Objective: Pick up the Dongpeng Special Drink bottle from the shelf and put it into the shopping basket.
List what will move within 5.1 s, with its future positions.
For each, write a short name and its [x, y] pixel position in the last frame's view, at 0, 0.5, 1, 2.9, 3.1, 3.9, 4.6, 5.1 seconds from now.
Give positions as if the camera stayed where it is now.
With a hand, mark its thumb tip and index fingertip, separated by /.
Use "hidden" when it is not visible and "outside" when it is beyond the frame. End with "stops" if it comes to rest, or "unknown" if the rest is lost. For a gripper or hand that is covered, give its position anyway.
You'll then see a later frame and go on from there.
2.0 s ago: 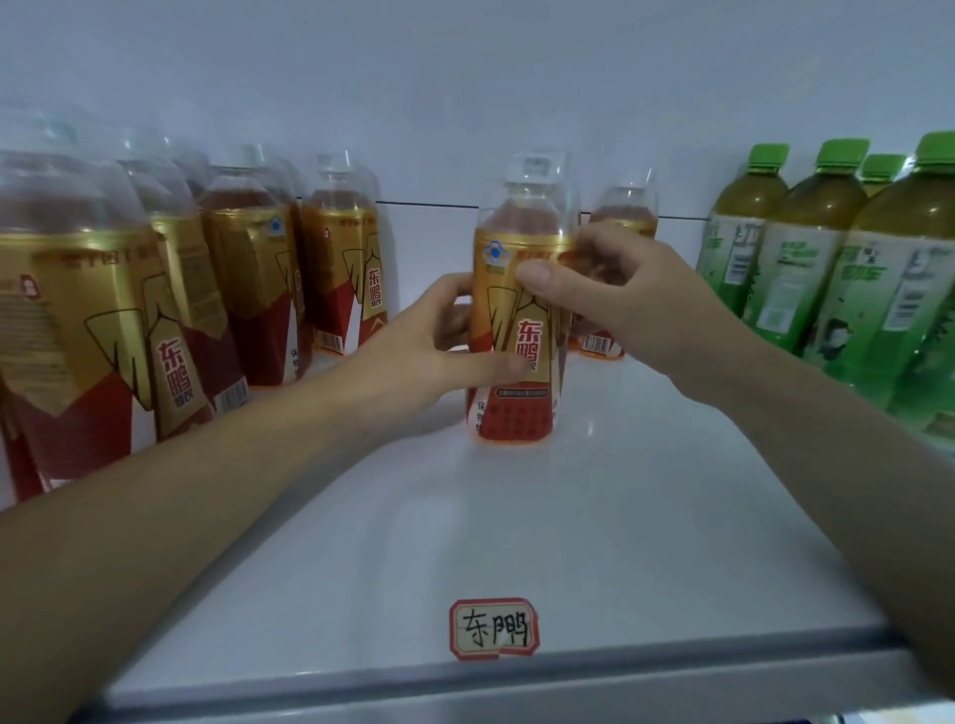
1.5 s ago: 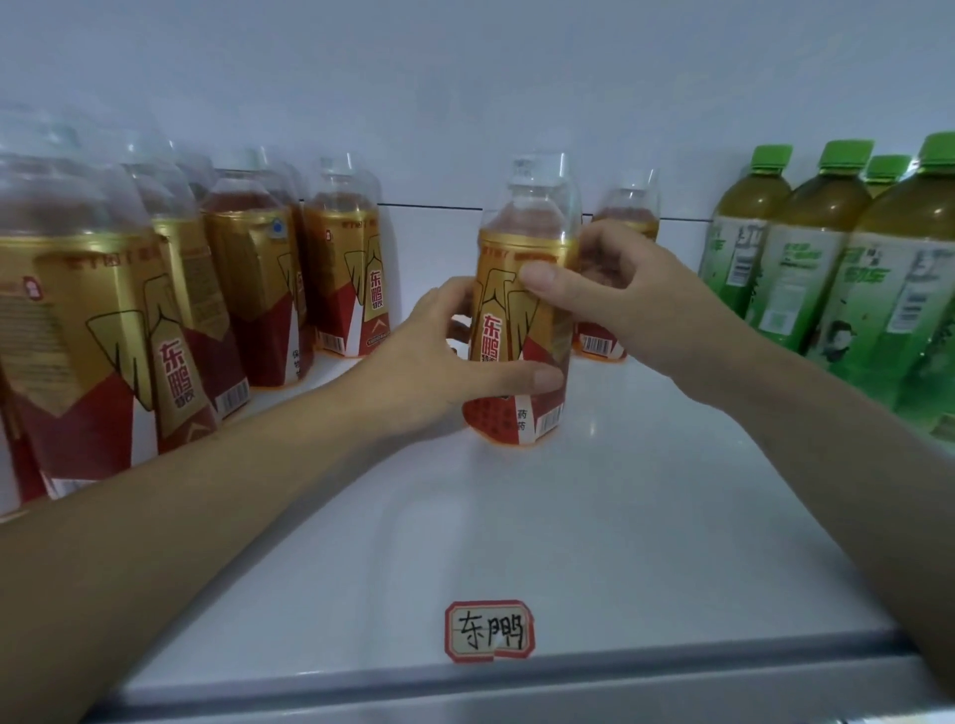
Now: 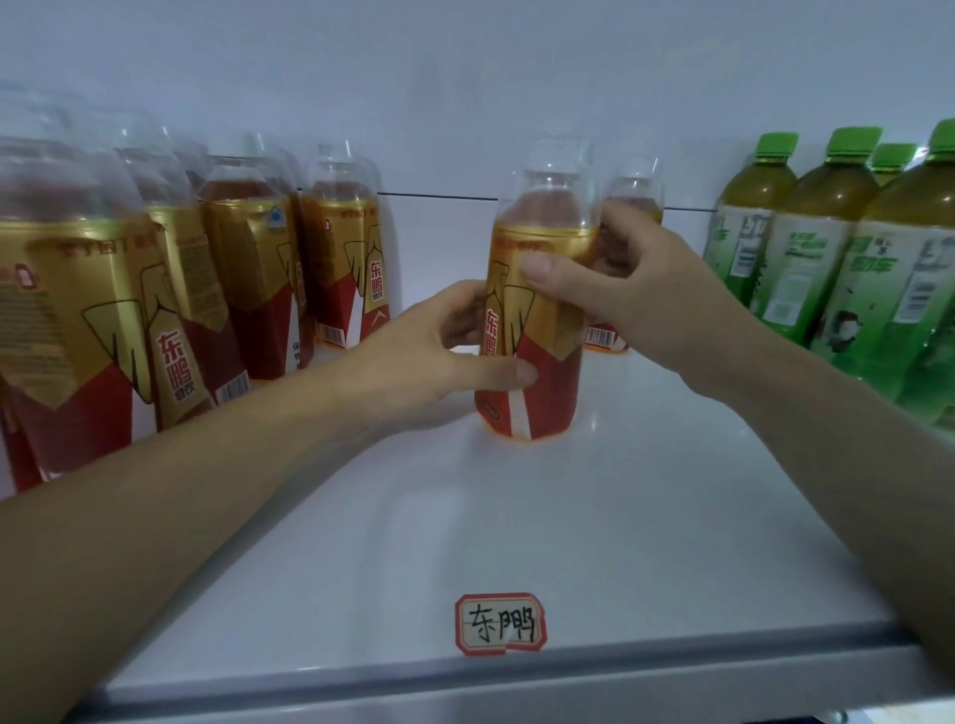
gold and red Dongpeng drink bottle: [539, 299] [537, 301] [546, 300] [540, 306] [498, 302] [340, 272] stops
left hand: [551, 387]/[534, 301] [565, 387]/[543, 306] [572, 384]/[528, 302] [515, 267]/[513, 225] [530, 310]/[496, 219] [236, 115]/[212, 149] [456, 184]/[432, 193] [563, 316]/[505, 231]
right hand: [526, 254]/[536, 225] [522, 271]/[531, 243] [532, 266]/[554, 237] [540, 226]/[506, 268] [483, 291]/[493, 249] [313, 315]/[344, 274] [502, 145]/[553, 88] [524, 177]/[565, 132]

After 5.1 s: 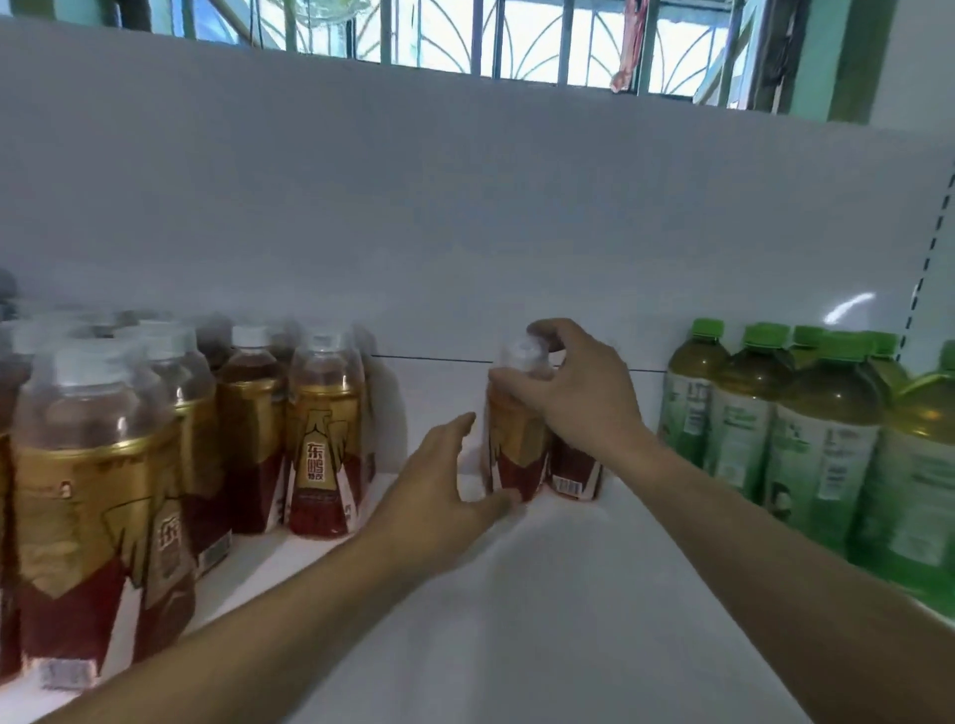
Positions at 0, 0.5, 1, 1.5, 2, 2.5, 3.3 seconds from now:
gold and red Dongpeng drink bottle: [518, 421] [524, 484] [529, 480] [523, 471] [537, 470] [528, 473] [517, 466]
left hand: [524, 485]/[477, 401] [545, 517]/[535, 448] [549, 521]/[521, 457] [549, 528]/[523, 455] [574, 536]/[530, 458] [557, 539]/[520, 454] [538, 530]/[523, 470]
right hand: [489, 366]/[525, 325] [493, 390]/[498, 361] [509, 391]/[517, 382] [506, 412]/[515, 388] [499, 420]/[536, 389] [504, 411]/[515, 387] [503, 418]/[516, 388]

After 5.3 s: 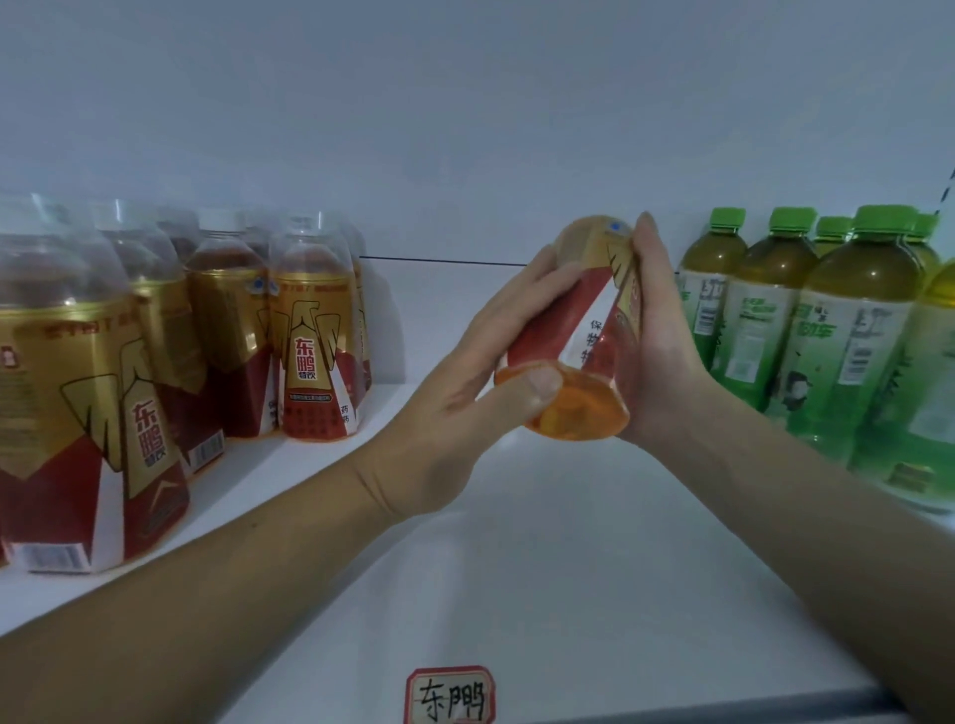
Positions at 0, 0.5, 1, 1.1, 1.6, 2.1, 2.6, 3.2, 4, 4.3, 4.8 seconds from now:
gold and red Dongpeng drink bottle: [582, 325] [638, 293] [701, 257] [830, 272] hidden outside outside outside hidden hidden hidden

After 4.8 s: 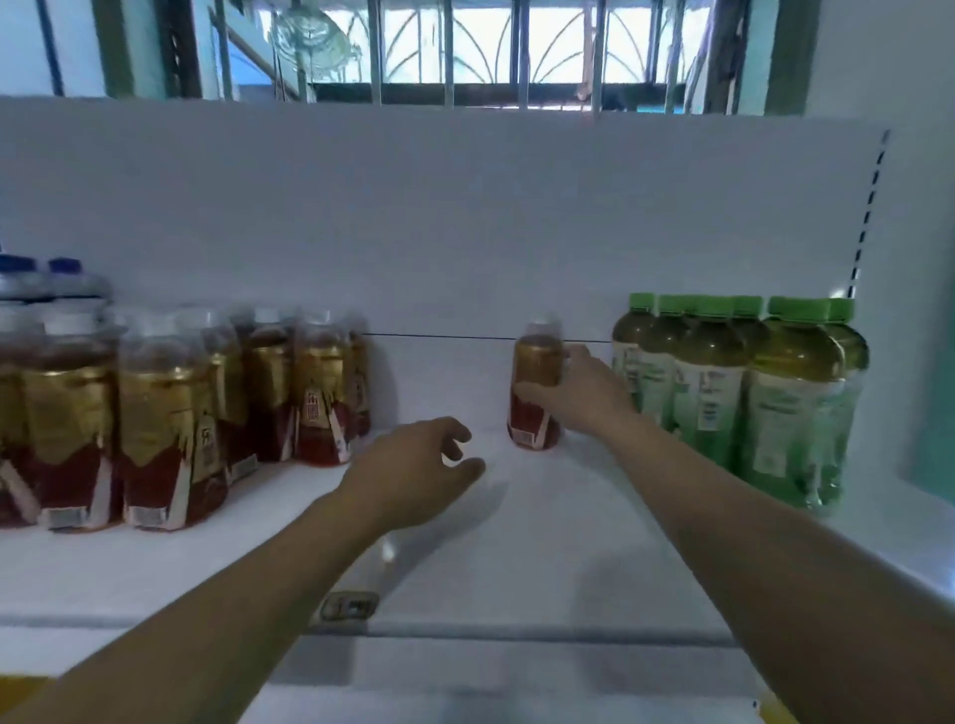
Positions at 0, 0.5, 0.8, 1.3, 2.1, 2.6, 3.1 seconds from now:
gold and red Dongpeng drink bottle: [536, 384] [533, 384] [473, 356] [459, 414] [484, 409] stops
left hand: [486, 455]/[472, 431] [497, 439]/[496, 415] [468, 391]/[448, 356] [468, 458]/[467, 408] [473, 472]/[475, 415] [484, 472]/[489, 418] [487, 476]/[486, 420]
right hand: [514, 388]/[551, 359] [510, 379]/[537, 366] [449, 353]/[466, 334] [416, 414]/[449, 376] [454, 383]/[464, 357] [463, 360]/[482, 342] [461, 363]/[476, 341]

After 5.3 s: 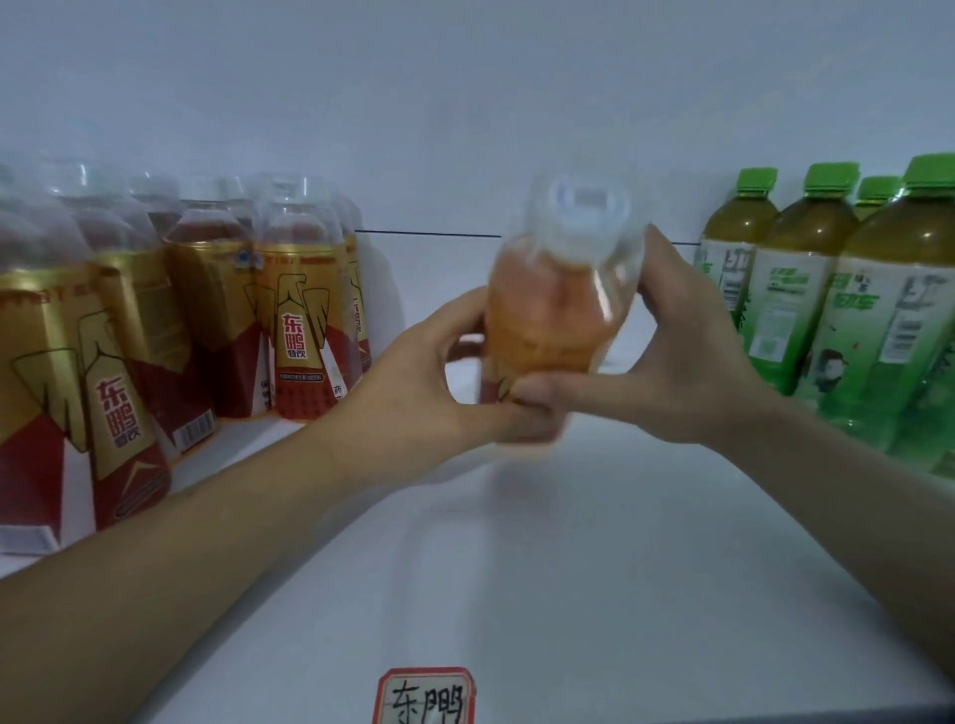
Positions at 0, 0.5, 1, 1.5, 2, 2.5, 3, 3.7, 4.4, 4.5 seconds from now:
gold and red Dongpeng drink bottle: [552, 321] [558, 331] [564, 341] [562, 353] [620, 335] [667, 313] hidden outside outside outside

